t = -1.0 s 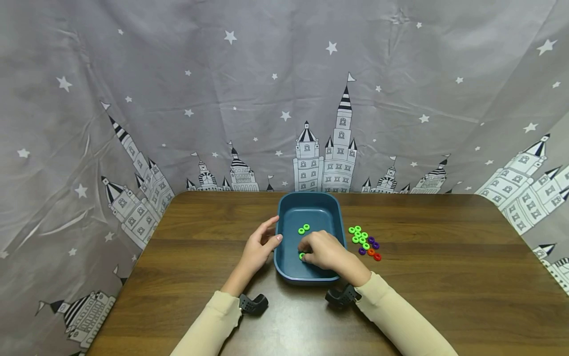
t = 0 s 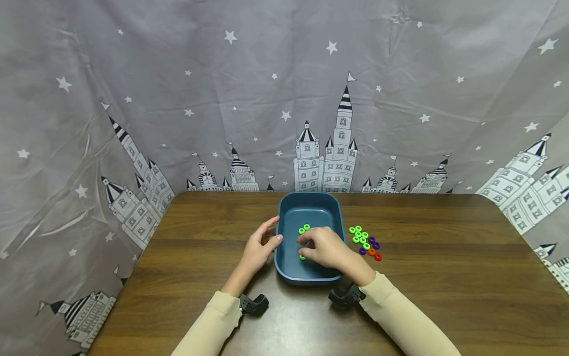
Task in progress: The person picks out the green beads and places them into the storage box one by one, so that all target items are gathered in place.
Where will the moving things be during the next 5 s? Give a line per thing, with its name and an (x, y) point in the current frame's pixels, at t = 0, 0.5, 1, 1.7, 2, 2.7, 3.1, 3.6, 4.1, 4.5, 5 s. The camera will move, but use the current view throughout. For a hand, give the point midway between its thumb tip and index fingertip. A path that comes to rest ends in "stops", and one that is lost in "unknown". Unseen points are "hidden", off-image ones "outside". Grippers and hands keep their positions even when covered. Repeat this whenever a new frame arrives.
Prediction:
right hand: (287, 247) (307, 226) (339, 220) (353, 227) (353, 230) (354, 233) (354, 234) (354, 234) (354, 230) (353, 227) (350, 224)

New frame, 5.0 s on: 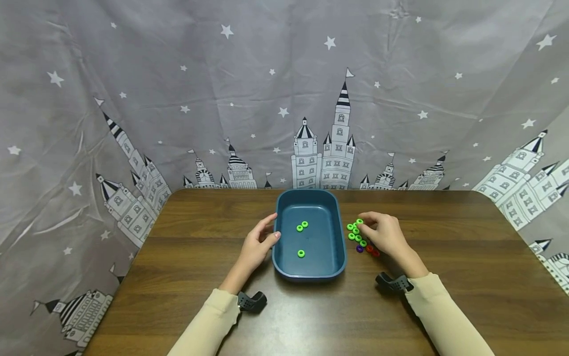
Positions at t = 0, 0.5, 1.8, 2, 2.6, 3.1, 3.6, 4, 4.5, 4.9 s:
green ring bead: (359, 222) (346, 218) (303, 231) (303, 231) (306, 237) (307, 240) stops
right hand: (348, 221) (335, 219) (291, 231) (290, 232) (293, 238) (293, 241) (300, 246) (300, 246) (297, 242) (293, 238)

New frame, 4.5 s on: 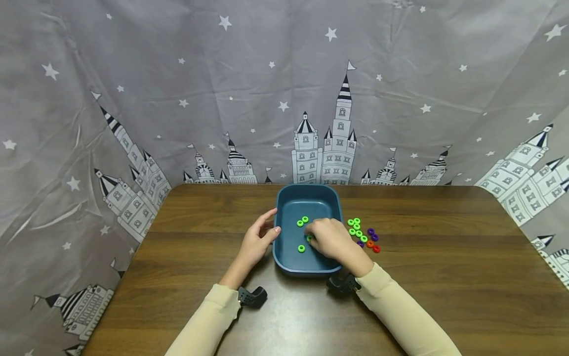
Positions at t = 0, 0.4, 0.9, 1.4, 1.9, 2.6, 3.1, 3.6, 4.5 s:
right hand: (297, 237) (293, 233) (314, 210) (343, 203) (345, 212) (345, 216) stops

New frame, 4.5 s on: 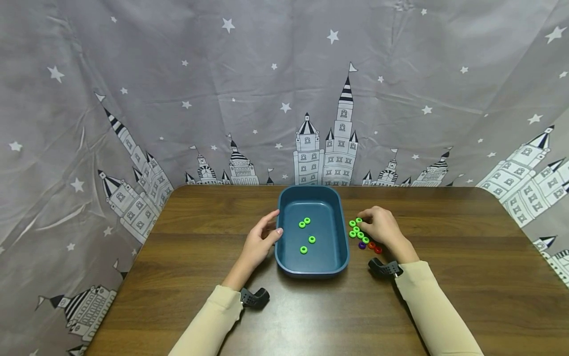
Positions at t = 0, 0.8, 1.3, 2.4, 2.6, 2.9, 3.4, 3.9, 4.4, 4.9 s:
green ring bead: (358, 221) (361, 216) (359, 208) (333, 214) (326, 220) (318, 224) (309, 229) (307, 236) (308, 241) (309, 244)
right hand: (348, 220) (349, 215) (347, 207) (321, 215) (314, 220) (306, 224) (297, 229) (295, 236) (294, 241) (298, 244)

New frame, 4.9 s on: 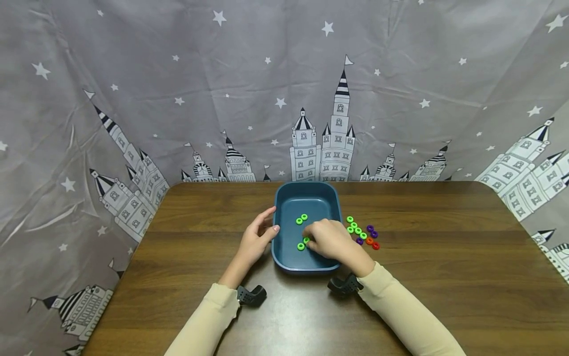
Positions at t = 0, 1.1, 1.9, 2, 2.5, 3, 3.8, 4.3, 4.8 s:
right hand: (295, 241) (295, 243) (293, 229) (297, 224) (331, 209) (350, 221) (353, 232) stops

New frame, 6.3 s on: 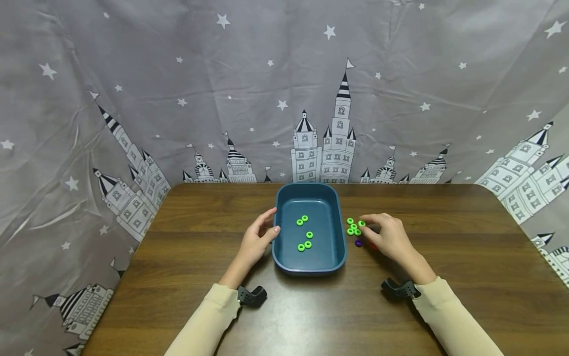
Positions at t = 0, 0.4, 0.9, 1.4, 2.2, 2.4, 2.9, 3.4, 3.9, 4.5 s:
green ring bead: (362, 223) (352, 220) (334, 222) (316, 225) (304, 229) (304, 230) (305, 233) (302, 234) (301, 237) (301, 240)
right hand: (349, 223) (340, 219) (322, 221) (304, 225) (292, 231) (292, 230) (292, 232) (289, 234) stops

